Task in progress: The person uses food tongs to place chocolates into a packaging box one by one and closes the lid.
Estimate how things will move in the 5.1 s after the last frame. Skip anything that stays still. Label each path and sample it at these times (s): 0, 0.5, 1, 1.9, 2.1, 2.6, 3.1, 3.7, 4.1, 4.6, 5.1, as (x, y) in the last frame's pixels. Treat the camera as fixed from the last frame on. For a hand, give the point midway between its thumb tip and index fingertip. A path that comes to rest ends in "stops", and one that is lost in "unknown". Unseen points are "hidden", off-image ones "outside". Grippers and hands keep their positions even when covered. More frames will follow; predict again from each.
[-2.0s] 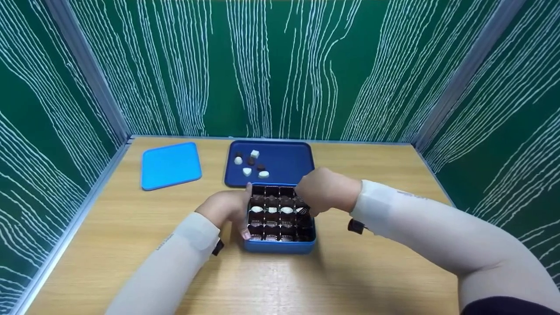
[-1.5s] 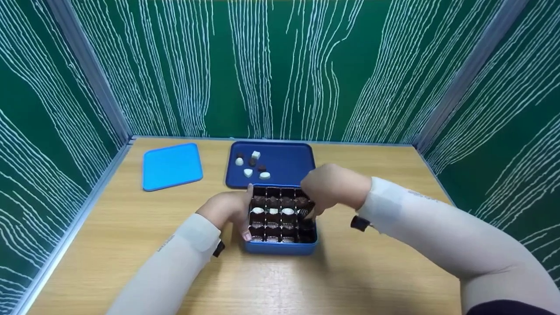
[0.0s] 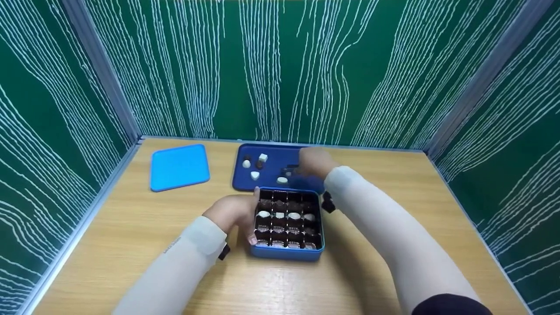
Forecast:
metal food tongs: (293, 169) (315, 174) (314, 174) (318, 172) (313, 181) (303, 216) (295, 219) (297, 216) (300, 212) (299, 192) (271, 165)
small dark chocolate: (285, 171) (310, 178) (308, 179) (311, 177) (304, 186) (295, 225) (294, 230) stops
right hand: (311, 171) (332, 171) (329, 172) (340, 174) (333, 183) (321, 216) (317, 214) (318, 214) (321, 209) (320, 192) (290, 168)

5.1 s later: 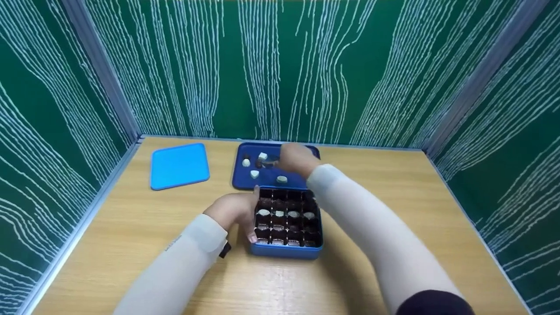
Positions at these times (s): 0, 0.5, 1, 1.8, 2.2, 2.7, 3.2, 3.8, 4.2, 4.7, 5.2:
metal food tongs: (270, 164) (268, 164) (299, 165) (295, 168) (301, 171) (303, 169) (293, 194) (282, 211) (276, 215) (280, 176) (260, 155)
brown chocolate: (260, 164) (262, 163) (285, 170) (288, 174) (295, 176) (296, 173) (282, 202) (278, 225) stops
right hand: (289, 166) (290, 165) (318, 162) (314, 166) (319, 168) (321, 167) (318, 194) (303, 210) (299, 212) (299, 180) (280, 157)

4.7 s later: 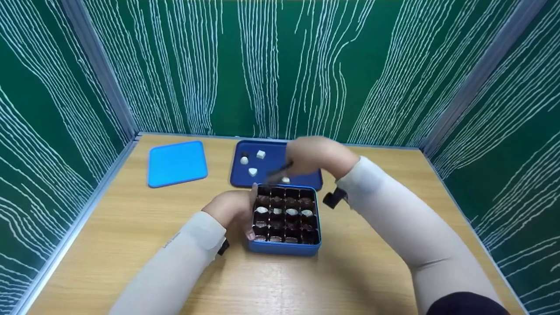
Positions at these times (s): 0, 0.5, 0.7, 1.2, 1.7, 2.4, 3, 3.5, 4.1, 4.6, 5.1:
metal food tongs: (279, 174) (259, 153) (253, 152) (249, 152) (273, 162) (294, 164) (297, 166) (298, 166) stops
dark chocolate: (245, 155) (245, 155) (245, 155) (245, 153) (269, 166) (289, 169) (292, 171) stops
right hand: (298, 178) (279, 155) (272, 154) (267, 153) (291, 158) (311, 161) (313, 162) (315, 162) (318, 165) stops

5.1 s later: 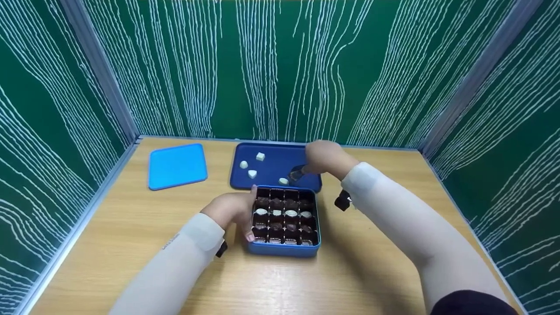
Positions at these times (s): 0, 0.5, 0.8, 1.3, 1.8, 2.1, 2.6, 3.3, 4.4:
metal food tongs: (299, 171) (275, 199) (265, 209) (259, 217) (261, 210) (272, 200) (264, 162) (250, 162) (317, 175)
dark chocolate: (293, 176) (265, 208) (261, 220) (260, 226) stops
round white chocolate: (243, 164) (243, 164) (243, 164) (243, 164) (243, 164) (243, 164) (243, 164) (245, 162) (315, 182)
left hand: (266, 208) (267, 208) (267, 208) (270, 222) (271, 212) (269, 210) stops
right hand: (317, 170) (299, 197) (284, 204) (277, 210) (281, 206) (289, 197) (282, 162) (272, 163) (331, 170)

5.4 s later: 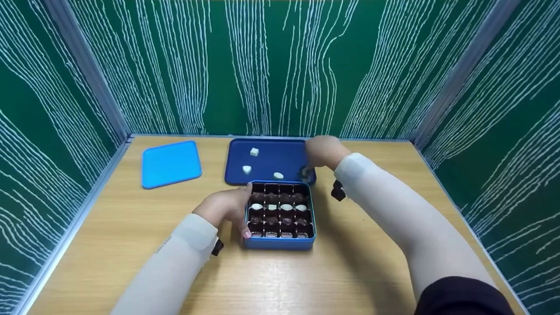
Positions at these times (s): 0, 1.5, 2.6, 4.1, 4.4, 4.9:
metal food tongs: (307, 170) (312, 172) (309, 169) (314, 189) (307, 218) (307, 221)
round white chocolate: (305, 173) (305, 167) (307, 173) (307, 194) (303, 226) (304, 231)
right hand: (320, 164) (331, 172) (326, 165) (331, 188) (327, 216) (326, 220)

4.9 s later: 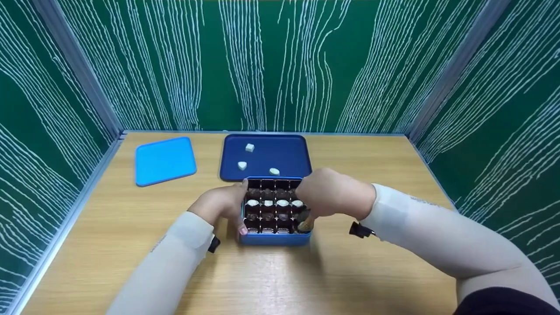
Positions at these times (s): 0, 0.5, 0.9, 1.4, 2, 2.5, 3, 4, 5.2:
metal food tongs: (304, 217) (300, 221) (303, 195) (286, 162) (283, 165) (295, 162) (294, 213) (289, 215) (249, 161)
oval white chocolate: (274, 171) (274, 171) (274, 171) (274, 171) (276, 169) (287, 166) (285, 223) (284, 230) (284, 230)
right hand: (323, 216) (317, 218) (318, 194) (307, 161) (297, 161) (314, 162) (314, 210) (305, 214) (268, 158)

